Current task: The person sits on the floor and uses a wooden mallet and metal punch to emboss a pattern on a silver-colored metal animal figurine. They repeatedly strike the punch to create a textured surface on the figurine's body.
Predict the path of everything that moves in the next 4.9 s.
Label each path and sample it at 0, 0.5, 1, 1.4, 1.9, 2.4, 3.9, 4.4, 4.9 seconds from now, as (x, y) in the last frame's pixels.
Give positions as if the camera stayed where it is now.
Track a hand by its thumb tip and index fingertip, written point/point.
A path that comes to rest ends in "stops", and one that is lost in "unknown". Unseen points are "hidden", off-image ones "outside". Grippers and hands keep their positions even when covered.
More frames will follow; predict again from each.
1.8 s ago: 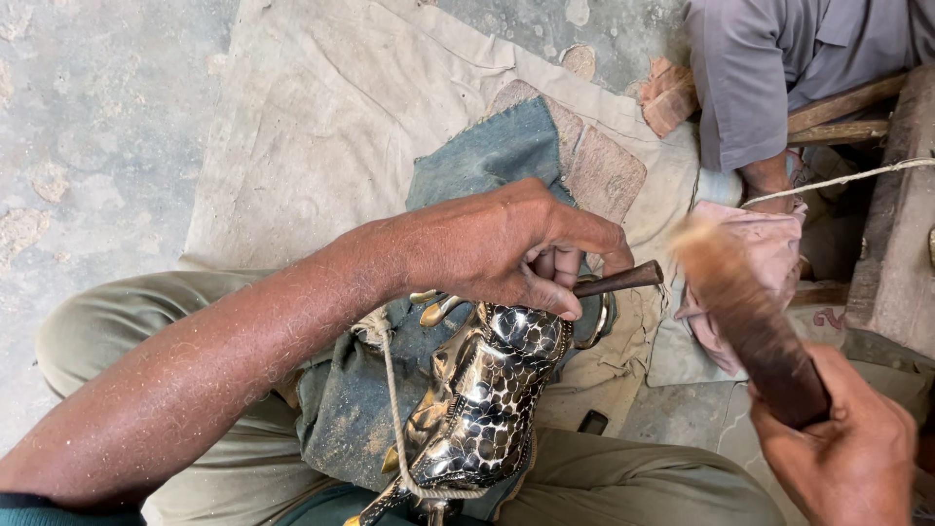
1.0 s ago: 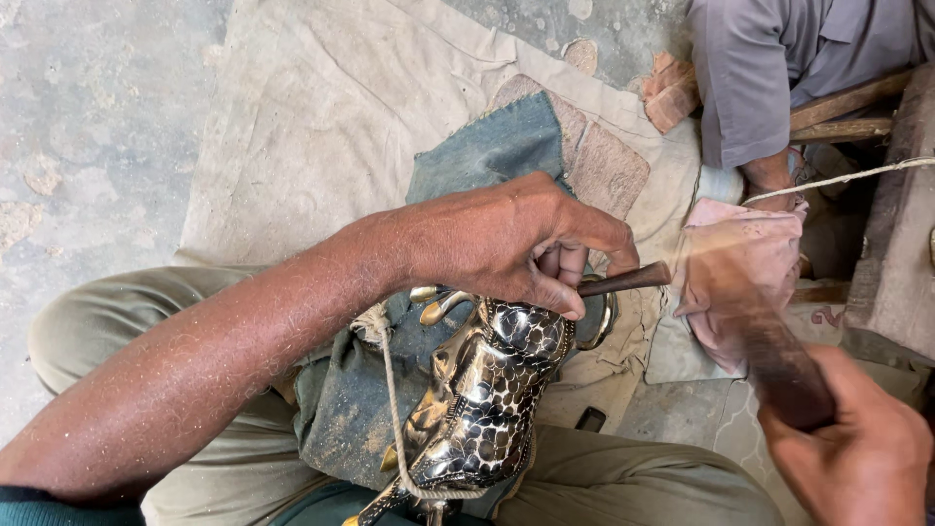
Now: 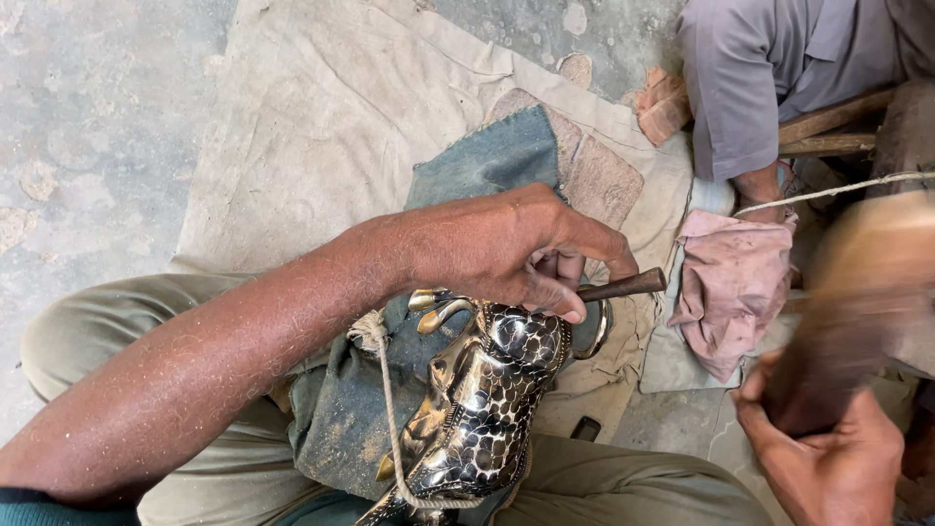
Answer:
wooden mallet stick: (847, 314) (770, 335) (860, 379) (877, 360) (824, 319) (816, 306) (852, 287) (889, 303) (854, 307)
dark metal punch: (622, 286) (622, 283) (628, 279) (635, 278) (644, 291) (642, 287) stops
left hand: (581, 323)/(633, 280) (577, 322)/(630, 277) (585, 318)/(638, 274) (603, 323)/(636, 264) (605, 332)/(647, 280) (607, 329)/(649, 275) (606, 324)/(655, 272) (605, 323)/(657, 273) (612, 322)/(661, 271)
right hand: (747, 393)/(775, 366) (740, 388)/(767, 363) (764, 384)/(805, 352) (764, 406)/(804, 374) (772, 405)/(802, 373) (774, 395)/(800, 353) (780, 384)/(808, 338) (779, 386)/(811, 347) (773, 401)/(794, 365)

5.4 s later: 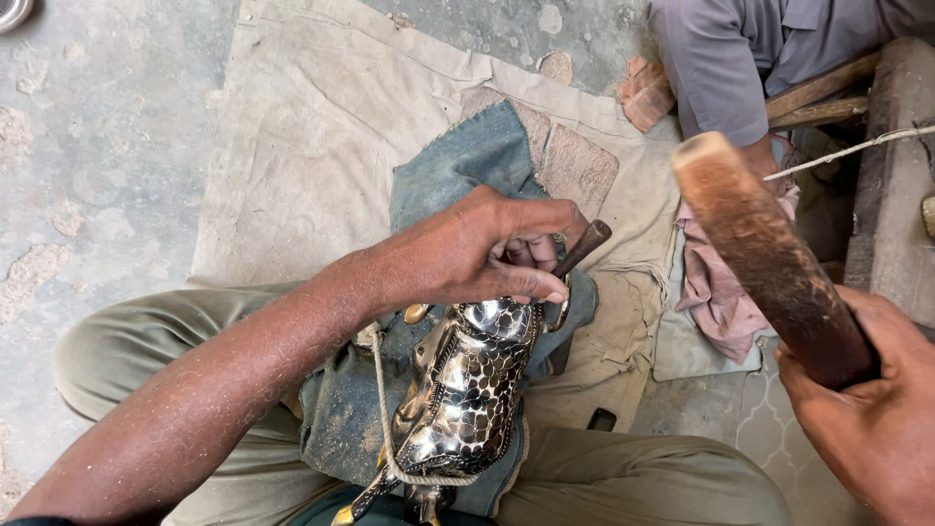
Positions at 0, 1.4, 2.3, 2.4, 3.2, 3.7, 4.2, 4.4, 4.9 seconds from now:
wooden mallet stick: (774, 263) (777, 213) (750, 220) (836, 187) (753, 232) (703, 250) (780, 192) (860, 170) (746, 212)
dark metal punch: (581, 248) (583, 242) (586, 241) (585, 242) (583, 237) (583, 237) (585, 235) stops
left hand: (564, 297)/(574, 248) (568, 289)/(594, 230) (566, 286)/(595, 224) (565, 285)/(596, 226) (567, 281)/(585, 229) (566, 280)/(587, 223) (568, 281)/(589, 221) stops
right hand: (785, 361)/(802, 317) (766, 319)/(777, 292) (756, 316)/(771, 274) (767, 308)/(788, 273) (776, 333)/(791, 288) (767, 342)/(754, 291) (751, 340)/(742, 302) (771, 312)/(809, 260) (766, 316)/(779, 262)

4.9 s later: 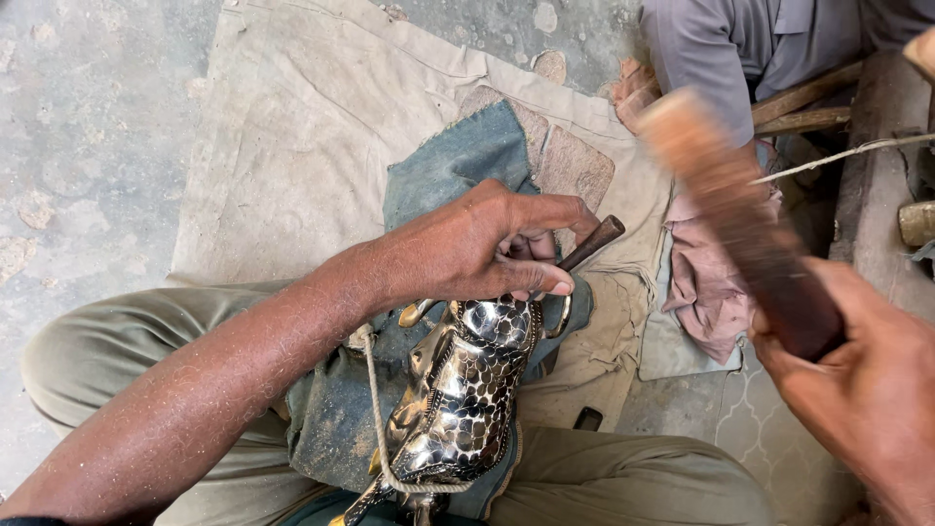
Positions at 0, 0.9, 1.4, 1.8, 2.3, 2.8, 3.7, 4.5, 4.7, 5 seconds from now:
wooden mallet stick: (742, 226) (744, 209) (743, 219) (797, 187) (709, 250) (744, 214) (713, 350) (521, 488) (509, 487) (510, 509)
dark metal punch: (590, 244) (591, 235) (592, 235) (591, 231) (591, 233) (591, 231) (437, 157) (318, 381) hidden hidden
metal bull figurine: (463, 390) (463, 390) (463, 390) (463, 390) (463, 390) (463, 390) (463, 390) (461, 406) (460, 416) (456, 430)
blue cloth-covered work stand: (390, 354) (390, 354) (390, 354) (390, 354) (390, 354) (390, 354) (390, 354) (390, 373) (387, 385) (380, 398)
left hand: (573, 290)/(597, 230) (570, 282)/(597, 224) (569, 284)/(596, 223) (567, 278)/(592, 219) (568, 278)/(593, 225) (566, 278)/(594, 220) (444, 227)/(446, 183) (320, 386)/(331, 391) (324, 397)/(344, 402) (316, 411)/(349, 398)
right hand: (759, 329)/(773, 276) (722, 314)/(743, 284) (735, 347)/(742, 303) (744, 310)/(764, 284) (745, 340)/(747, 294) (746, 329)/(758, 299) (657, 408)/(670, 355) (508, 475)/(498, 456) (499, 473)/(478, 461) (494, 493)/(474, 479)

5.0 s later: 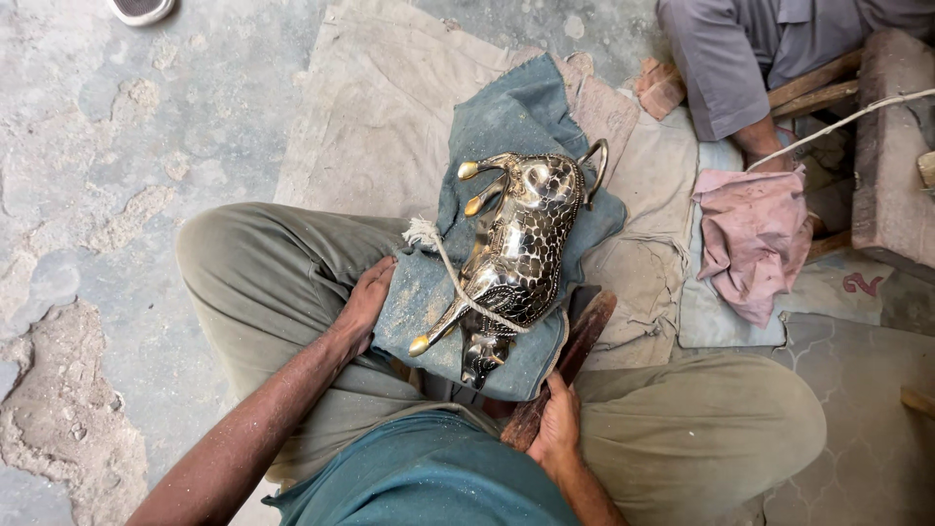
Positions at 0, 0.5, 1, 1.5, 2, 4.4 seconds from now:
wooden mallet stick: (562, 368) (568, 376) (582, 361) (581, 361) hidden hidden
dark metal punch: hidden hidden hidden (363, 228) (425, 210) (523, 181)
metal bull figurine: (519, 251) (505, 282) (508, 280) (515, 280) (510, 248) (510, 248)
blue cloth-covered work stand: (456, 237) (449, 260) (450, 261) (454, 255) (427, 231) (427, 231)
left hand: (404, 252)/(427, 254) (396, 280)/(406, 280) (400, 265)/(419, 258) (360, 237)/(354, 214) (437, 237)/(441, 212) (530, 220)/(523, 193)
right hand: (547, 352)/(529, 346) (554, 375)/(533, 365) (567, 366)/(549, 354) (559, 379)/(548, 368) (707, 407)/(703, 373) (744, 236)/(699, 207)

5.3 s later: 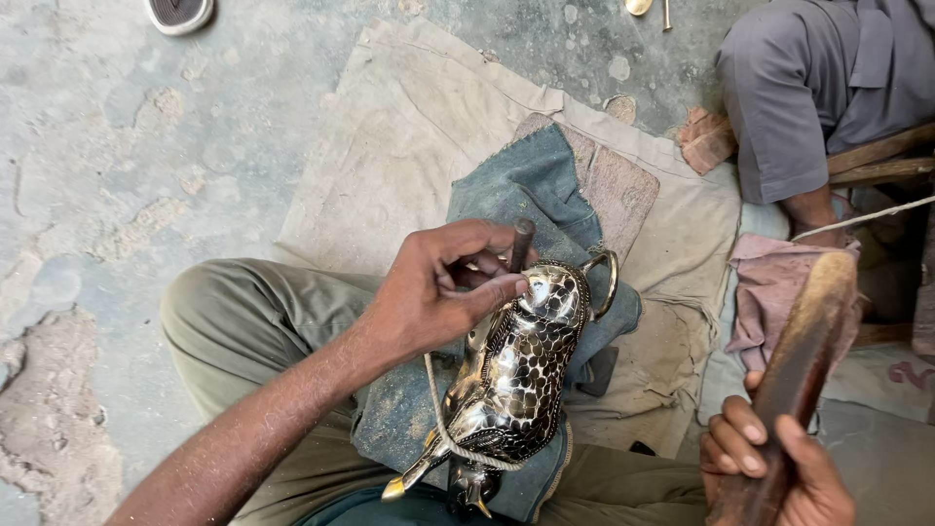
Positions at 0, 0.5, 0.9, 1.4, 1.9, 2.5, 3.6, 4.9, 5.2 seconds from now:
wooden mallet stick: (789, 387) (836, 378) (896, 243) (833, 145) (772, 224) (758, 200) hidden (817, 176) outside
dark metal punch: (520, 248) (550, 241) (527, 229) (530, 225) (533, 228) (532, 231) (527, 235) (532, 238) (529, 243)
left hand: (520, 288)/(530, 255) (539, 282)/(553, 232) (530, 267)/(531, 214) (530, 271)/(528, 210) (532, 274)/(532, 213) (530, 277)/(529, 217) (526, 278)/(526, 215) (530, 283)/(526, 224) (531, 284)/(526, 231)
right hand: (784, 421)/(747, 377) (708, 453)/(731, 380) (783, 367)/(821, 306) outside (904, 246)/(873, 206) (858, 260)/(854, 210) (893, 273)/(910, 226) (913, 290)/outside (911, 300)/outside

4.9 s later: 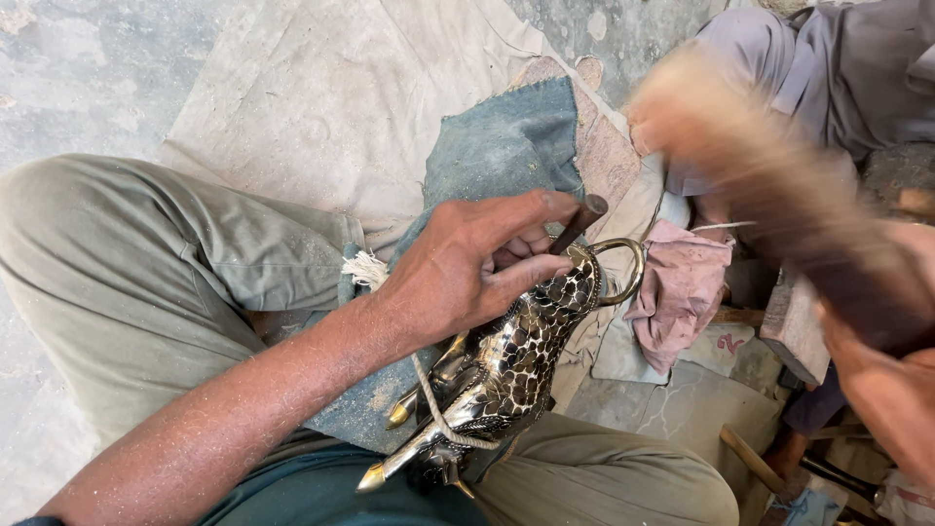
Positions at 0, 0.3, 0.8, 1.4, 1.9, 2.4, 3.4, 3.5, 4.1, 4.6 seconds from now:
wooden mallet stick: (789, 205) (907, 201) (927, 316) (910, 216) (768, 259) (734, 331) (810, 426) (763, 371) (780, 358) (788, 357)
dark metal punch: (576, 225) (577, 231) (578, 238) (558, 220) (576, 239) (595, 248) (637, 308) (636, 320) stops
left hand: (562, 272)/(574, 209) (569, 275)/(578, 218) (563, 282)/(580, 224) (557, 270)/(563, 215) (569, 274)/(583, 210) (580, 295)/(599, 245) (611, 339)/(646, 289) (609, 341)/(642, 296) (613, 342)/(647, 297) (603, 337)/(639, 297)
right hand: (834, 314)/(858, 283) (829, 321)/(856, 291) (833, 328)/(866, 300) (848, 334)/(869, 298) (846, 341)/(853, 287) (668, 401)/(686, 360) (733, 406)/(774, 380) (726, 412)/(760, 381) (729, 398)/(766, 371) (739, 399)/(769, 366)

